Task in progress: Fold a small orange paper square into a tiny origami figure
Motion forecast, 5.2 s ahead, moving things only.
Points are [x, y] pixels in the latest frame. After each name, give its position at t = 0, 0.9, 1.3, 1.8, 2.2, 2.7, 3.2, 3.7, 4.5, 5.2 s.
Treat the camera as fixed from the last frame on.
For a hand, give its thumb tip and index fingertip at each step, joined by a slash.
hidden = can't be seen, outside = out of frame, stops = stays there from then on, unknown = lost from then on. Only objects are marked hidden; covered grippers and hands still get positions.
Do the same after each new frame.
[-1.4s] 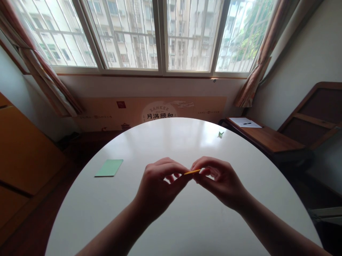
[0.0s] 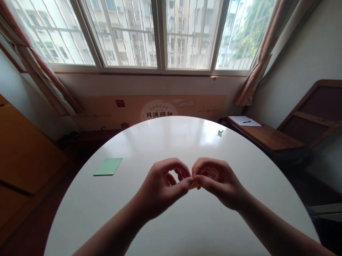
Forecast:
small folded orange paper: [194, 184] [195, 163] [186, 170] [189, 179] [190, 174] [190, 173] [190, 176] [192, 185] [181, 168] [192, 169]
left hand: [193, 180]/[189, 183] [182, 160]/[178, 165] [186, 168]/[184, 170] [190, 174]/[188, 178] [192, 171]/[191, 172] [192, 170]/[191, 174] [191, 171]/[190, 176] [191, 177]/[192, 180] [182, 162]/[180, 165] [188, 169]/[187, 169]
right hand: [193, 179]/[195, 183] [197, 162]/[198, 164] [189, 169]/[189, 168] [190, 178]/[191, 179] [194, 177]/[193, 178] [191, 171]/[193, 172] [192, 174]/[193, 175] [191, 180]/[192, 181] [198, 177]/[195, 175] [192, 167]/[194, 168]

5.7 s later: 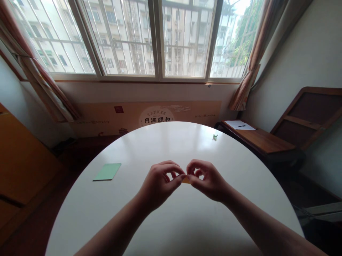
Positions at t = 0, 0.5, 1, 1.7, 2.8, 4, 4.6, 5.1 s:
small folded orange paper: [186, 180] [186, 183] [187, 183] [188, 185] [182, 171] [183, 173] [183, 165] [182, 161]
left hand: [184, 175]/[185, 179] [185, 179]/[186, 183] [185, 179]/[185, 182] [187, 180]/[187, 183] [178, 165]/[177, 168] [184, 169]/[184, 171] [184, 170]/[180, 172] [182, 166]/[177, 172]
right hand: [188, 178]/[188, 179] [188, 182]/[188, 183] [188, 182]/[188, 182] [188, 182]/[190, 183] [194, 171]/[193, 171] [183, 173]/[185, 177] [187, 165]/[187, 168] [185, 169]/[185, 169]

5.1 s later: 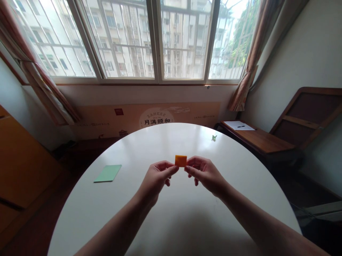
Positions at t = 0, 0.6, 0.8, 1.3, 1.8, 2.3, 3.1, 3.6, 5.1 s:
small folded orange paper: [181, 161] [182, 175] [184, 184] [182, 179] [182, 178] [182, 174] [182, 170] [182, 168] [179, 173]
left hand: [181, 166]/[177, 172] [187, 176]/[184, 174] [185, 182]/[184, 183] [184, 173]/[182, 176] [181, 173]/[181, 175] [181, 171]/[182, 174] [186, 173]/[183, 182] [184, 171]/[182, 177] [180, 167]/[178, 180]
right hand: [184, 169]/[184, 169] [188, 177]/[188, 179] [187, 184]/[186, 185] [187, 176]/[187, 179] [184, 177]/[184, 177] [184, 172]/[183, 173] [183, 169]/[185, 176] [184, 174]/[185, 176] [182, 177]/[183, 180]

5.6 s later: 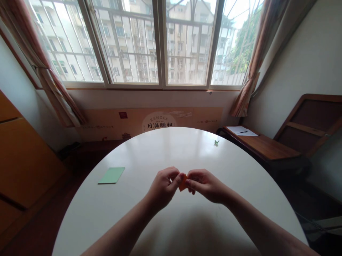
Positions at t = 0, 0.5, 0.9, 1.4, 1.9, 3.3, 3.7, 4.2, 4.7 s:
small folded orange paper: [183, 181] [186, 176] [186, 177] [186, 178] [182, 173] [162, 163] stops
left hand: [185, 173]/[180, 187] [185, 174]/[182, 187] [188, 179]/[187, 189] [190, 183]/[189, 191] [184, 173]/[182, 185] [163, 162]/[160, 159] stops
right hand: [183, 182]/[185, 189] [186, 172]/[186, 180] [187, 172]/[188, 178] [187, 172]/[187, 176] [187, 170]/[188, 181] [185, 171]/[189, 156] [187, 174]/[189, 161] unknown

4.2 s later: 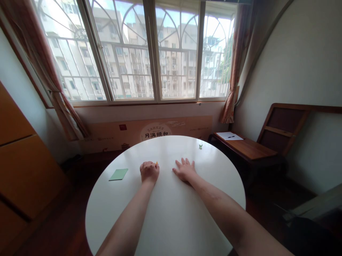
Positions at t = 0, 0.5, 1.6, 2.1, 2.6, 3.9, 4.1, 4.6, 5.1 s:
small folded orange paper: [157, 164] [157, 164] [162, 166] [159, 160] [166, 165] [169, 167] [171, 170] [170, 168] [170, 171]
left hand: [158, 164]/[155, 160] [158, 164]/[154, 161] [163, 166]/[162, 163] [162, 160]/[161, 160] [168, 163]/[168, 166] [166, 167]/[167, 168] [168, 169]/[169, 170] stops

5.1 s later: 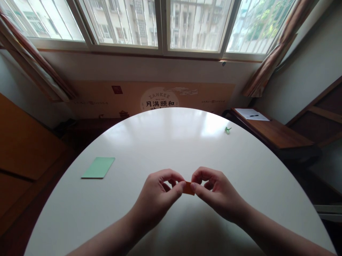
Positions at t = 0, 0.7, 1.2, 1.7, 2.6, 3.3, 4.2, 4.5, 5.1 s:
small folded orange paper: [189, 188] [191, 200] [180, 178] [186, 181] [188, 181] [186, 182] [187, 183] [185, 184] [184, 186]
left hand: [187, 183]/[186, 188] [189, 192]/[189, 197] [178, 170]/[176, 176] [186, 179]/[185, 176] [182, 183]/[186, 176] [185, 177]/[184, 171] [190, 179]/[189, 187] [186, 176]/[186, 186] [188, 181]/[187, 189]
right hand: [188, 185]/[192, 189] [188, 194]/[194, 200] [195, 176]/[196, 180] [187, 187]/[190, 192] [192, 180]/[192, 176] [192, 185]/[187, 184] [195, 182]/[189, 180] [192, 187]/[185, 183] [190, 190]/[186, 187]

